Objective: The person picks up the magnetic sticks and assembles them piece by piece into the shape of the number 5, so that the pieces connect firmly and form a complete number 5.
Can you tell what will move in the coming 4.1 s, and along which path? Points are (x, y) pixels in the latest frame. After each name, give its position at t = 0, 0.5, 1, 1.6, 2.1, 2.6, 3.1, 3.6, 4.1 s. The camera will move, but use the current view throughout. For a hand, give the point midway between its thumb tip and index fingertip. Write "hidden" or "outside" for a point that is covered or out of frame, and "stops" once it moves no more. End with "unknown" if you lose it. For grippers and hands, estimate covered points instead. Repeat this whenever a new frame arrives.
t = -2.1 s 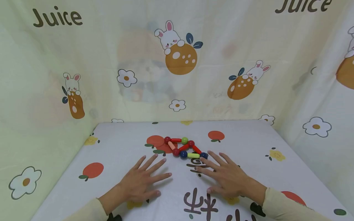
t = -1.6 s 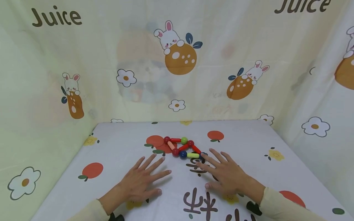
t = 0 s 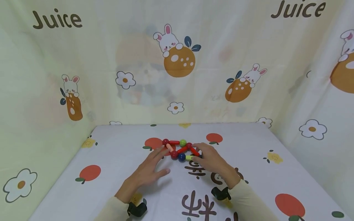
dark blue magnetic ball: (182, 158) (182, 158) (182, 157) (182, 156) (184, 154) (183, 153) (184, 155) (185, 160) (187, 168)
right hand: (197, 151) (190, 155) (186, 157) (186, 156) (188, 152) (187, 151) (187, 153) (190, 159) (190, 166)

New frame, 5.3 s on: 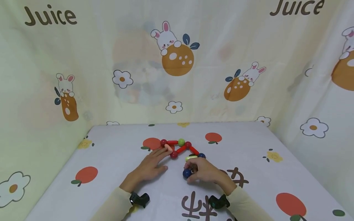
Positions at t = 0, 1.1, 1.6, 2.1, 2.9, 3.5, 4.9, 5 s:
right hand: (191, 173) (191, 173) (191, 172) (191, 172) (191, 172) (193, 169) (197, 154) (197, 155)

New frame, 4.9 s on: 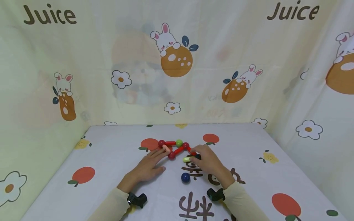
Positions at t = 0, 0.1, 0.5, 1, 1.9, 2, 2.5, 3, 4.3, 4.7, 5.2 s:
yellow-green magnetic stick: (188, 160) (188, 160) (188, 160) (189, 160) (189, 160) (189, 159) (188, 157) (186, 157) (178, 166) (176, 172) (177, 175)
right hand: (195, 155) (195, 155) (195, 158) (195, 160) (195, 160) (195, 160) (194, 157) (191, 158) (183, 167) (183, 172) (184, 175)

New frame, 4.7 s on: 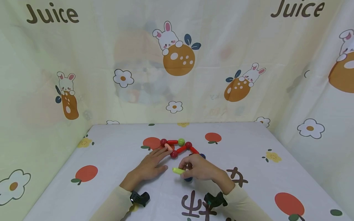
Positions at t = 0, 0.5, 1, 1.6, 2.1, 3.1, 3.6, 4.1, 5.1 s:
right hand: (185, 171) (186, 174) (186, 173) (186, 172) (186, 173) (186, 172) (186, 170) (187, 167) (194, 154)

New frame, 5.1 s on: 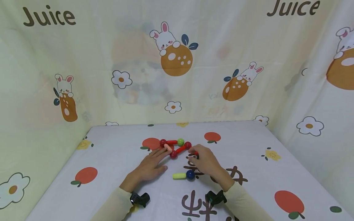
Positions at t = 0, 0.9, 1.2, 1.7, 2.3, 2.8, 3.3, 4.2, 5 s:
right hand: (194, 154) (200, 149) (201, 150) (201, 154) (201, 154) (201, 154) (202, 154) (203, 152) (200, 149)

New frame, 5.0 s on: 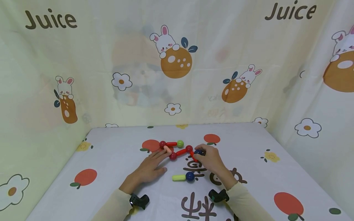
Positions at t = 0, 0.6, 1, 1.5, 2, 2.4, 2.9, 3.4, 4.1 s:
dark blue magnetic ball: (199, 153) (191, 153) (185, 157) (175, 163) (172, 167) (172, 169) (170, 172) (170, 178) (170, 178)
right hand: (199, 150) (194, 151) (187, 155) (178, 160) (175, 164) (174, 166) (173, 170) (174, 171) (173, 174)

